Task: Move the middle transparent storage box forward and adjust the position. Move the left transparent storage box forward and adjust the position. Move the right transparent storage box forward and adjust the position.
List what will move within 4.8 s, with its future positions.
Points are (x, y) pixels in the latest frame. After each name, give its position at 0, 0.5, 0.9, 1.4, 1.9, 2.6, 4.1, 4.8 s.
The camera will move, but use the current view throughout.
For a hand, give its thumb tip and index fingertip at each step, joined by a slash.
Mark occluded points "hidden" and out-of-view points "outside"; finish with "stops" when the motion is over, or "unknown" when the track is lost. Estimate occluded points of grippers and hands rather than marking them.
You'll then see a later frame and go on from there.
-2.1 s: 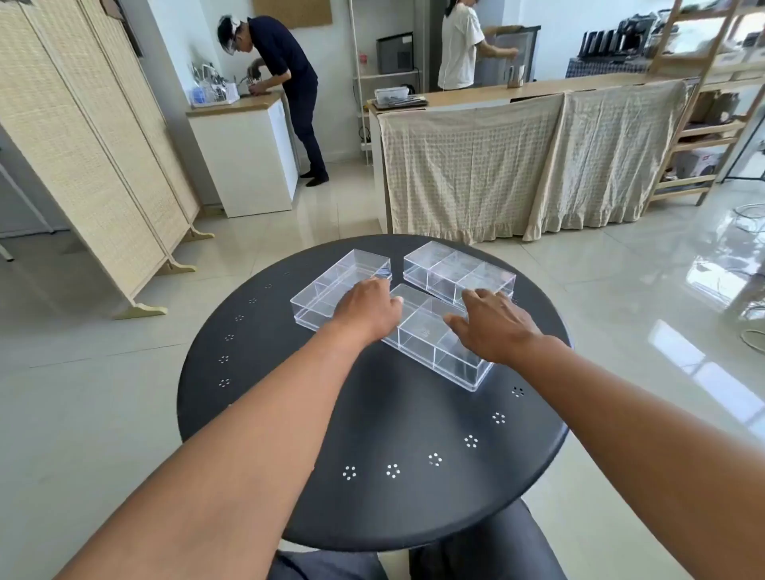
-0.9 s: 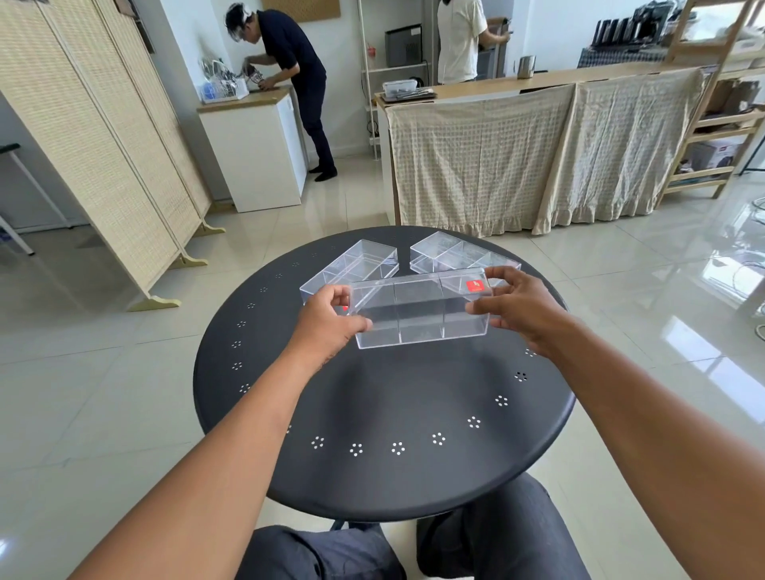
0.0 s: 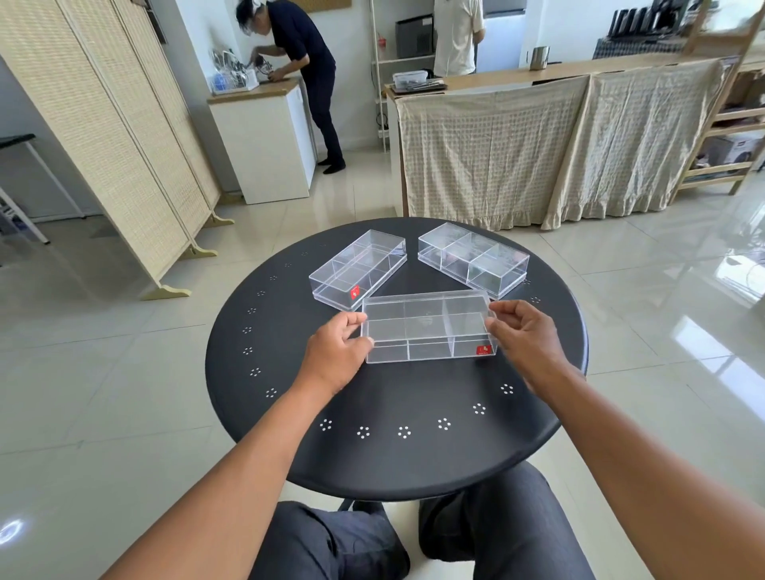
clear plastic storage box: (359, 269) (359, 269) (348, 264) (349, 256) (349, 261) (351, 270) stops
clear plastic storage box: (472, 258) (472, 258) (472, 258) (472, 258) (472, 258) (472, 258) (486, 231) (479, 263)
left hand: (369, 340)/(371, 322) (330, 278)/(321, 302) (305, 268)/(300, 282) (308, 273)/(307, 262) (311, 262)/(302, 263) (324, 257)/(305, 240) (445, 223)/(439, 218) (435, 258)/(430, 260)
right hand: (485, 321)/(487, 309) (399, 241)/(408, 234) (386, 248)/(398, 255) (391, 252)/(391, 238) (391, 244)/(399, 248) (431, 236)/(438, 229) (533, 238)/(540, 212) (534, 258)/(534, 249)

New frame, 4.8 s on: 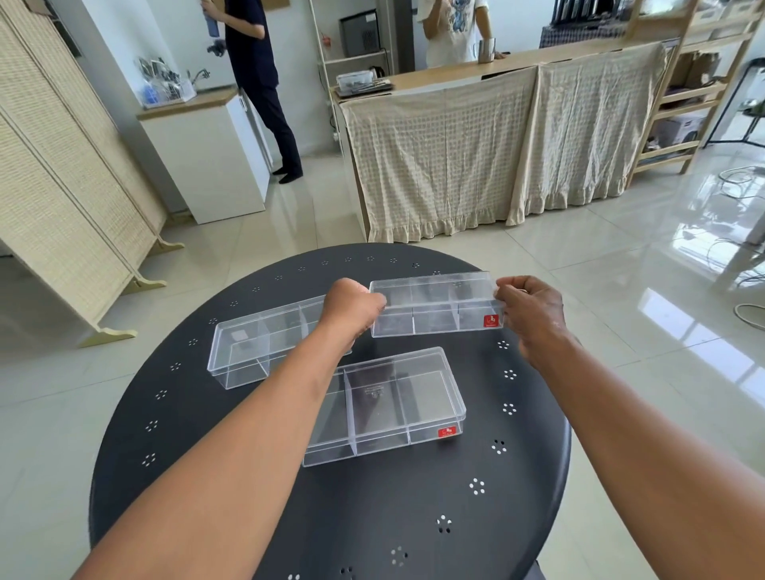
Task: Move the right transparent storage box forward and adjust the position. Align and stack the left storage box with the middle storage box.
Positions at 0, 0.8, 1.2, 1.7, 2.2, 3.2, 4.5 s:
clear plastic storage box: (377, 405) (377, 405) (377, 405) (377, 405) (377, 405) (380, 405) (212, 361)
clear plastic storage box: (273, 341) (273, 341) (259, 324) (229, 315) (218, 311) stops
left hand: (380, 309)/(374, 313) (199, 354)/(191, 354) (193, 347)/(189, 357) (165, 327)/(168, 333) (136, 341)/(146, 355) (288, 427)/(291, 448) (144, 366)/(148, 374)
right hand: (496, 297)/(495, 287) (339, 302)/(344, 311) (324, 307)/(323, 310) (283, 299)/(291, 297) (279, 285)/(286, 292) (442, 388)/(451, 403) (278, 334)/(282, 348)

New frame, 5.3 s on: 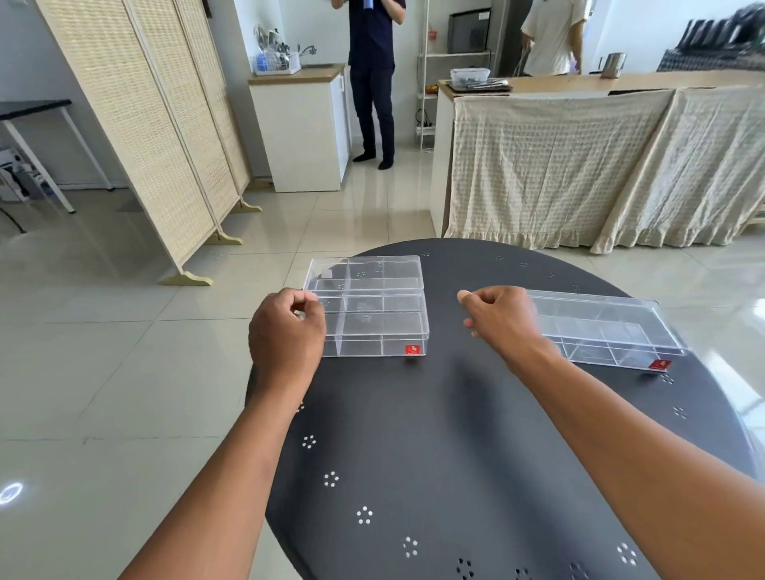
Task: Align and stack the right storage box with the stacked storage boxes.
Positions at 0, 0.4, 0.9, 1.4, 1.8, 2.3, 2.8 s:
clear plastic storage box: (594, 330) (594, 330) (587, 328) (499, 303) (366, 356) (359, 383) (358, 376)
left hand: (307, 299)/(315, 301) (489, 304)/(497, 315) (540, 324)/(526, 332) (439, 302)/(435, 324) (284, 364)/(283, 377) (283, 389)/(286, 403) (283, 378)/(292, 378)
right hand: (467, 291)/(469, 320) (669, 289)/(655, 295) (677, 330)/(666, 349) (602, 300)/(589, 327) (453, 352)/(462, 378) (429, 381)/(442, 407) (425, 369)/(434, 392)

